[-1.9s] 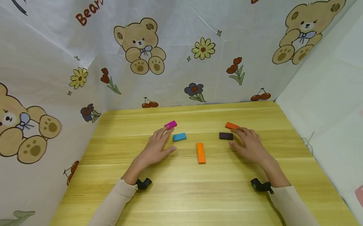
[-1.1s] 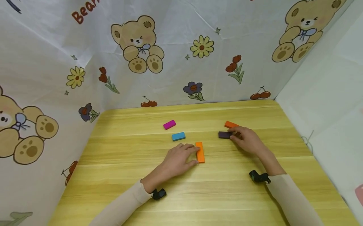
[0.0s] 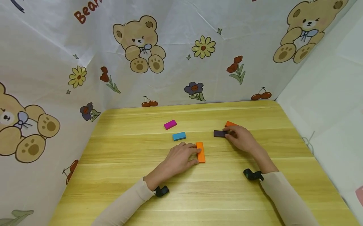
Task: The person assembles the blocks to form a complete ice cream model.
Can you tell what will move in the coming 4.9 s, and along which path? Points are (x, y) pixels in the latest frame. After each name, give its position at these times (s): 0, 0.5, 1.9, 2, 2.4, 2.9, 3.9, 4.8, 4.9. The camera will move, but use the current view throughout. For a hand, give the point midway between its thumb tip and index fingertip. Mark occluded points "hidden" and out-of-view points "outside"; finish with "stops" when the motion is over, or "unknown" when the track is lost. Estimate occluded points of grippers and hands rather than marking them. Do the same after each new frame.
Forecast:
dark purple block: (220, 134) (214, 133) (205, 132) (205, 133) (205, 132) (204, 134) (204, 138) stops
left hand: (203, 157) (203, 157) (202, 132) (203, 131) (204, 133) (204, 134) (204, 139) (207, 148) (207, 150)
right hand: (227, 133) (220, 132) (211, 132) (211, 132) (211, 132) (211, 133) (211, 139) (216, 135) (221, 133)

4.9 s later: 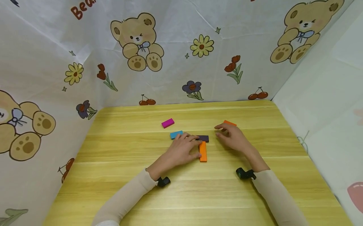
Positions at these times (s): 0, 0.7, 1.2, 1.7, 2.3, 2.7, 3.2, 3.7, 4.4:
short red-orange block: (230, 124) (229, 125) (229, 125) (227, 125) (223, 124) (219, 124) (215, 124) (209, 123) (202, 123)
right hand: (218, 131) (237, 126) (237, 126) (235, 123) (230, 123) (227, 122) (223, 122) (216, 122) (209, 122)

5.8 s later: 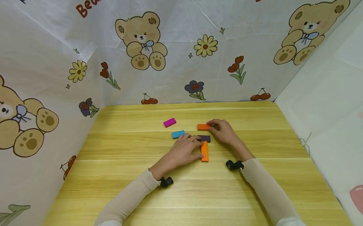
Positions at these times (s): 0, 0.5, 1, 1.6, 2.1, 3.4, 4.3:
left hand: (206, 150) (206, 150) (207, 150) (207, 151) (206, 150) (178, 135) (179, 133)
right hand: (211, 126) (210, 129) (210, 131) (211, 132) (208, 138) (207, 142) (207, 142)

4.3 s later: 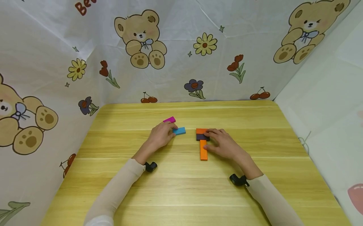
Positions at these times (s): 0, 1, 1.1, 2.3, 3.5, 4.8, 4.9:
light blue block: (179, 131) (188, 122) (189, 122) (203, 118) (202, 121) (203, 126) (202, 126)
left hand: (179, 132) (188, 122) (189, 122) (203, 118) (202, 120) (202, 125) (202, 126)

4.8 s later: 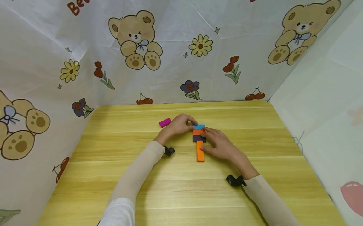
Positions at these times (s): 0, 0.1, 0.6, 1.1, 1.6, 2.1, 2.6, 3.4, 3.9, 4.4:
magenta block: (165, 122) (165, 122) (165, 122) (165, 122) (165, 122) (165, 122) (166, 122) (170, 121) (174, 120) (179, 119)
left hand: (198, 126) (198, 127) (199, 127) (199, 128) (184, 121) (163, 121) (164, 122) (169, 120) (173, 119) (178, 118)

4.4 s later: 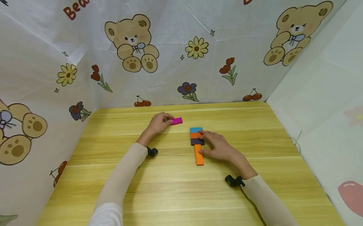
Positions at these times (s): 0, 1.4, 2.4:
magenta block: (176, 121) (194, 119) (196, 122)
left hand: (175, 120) (193, 117) (195, 121)

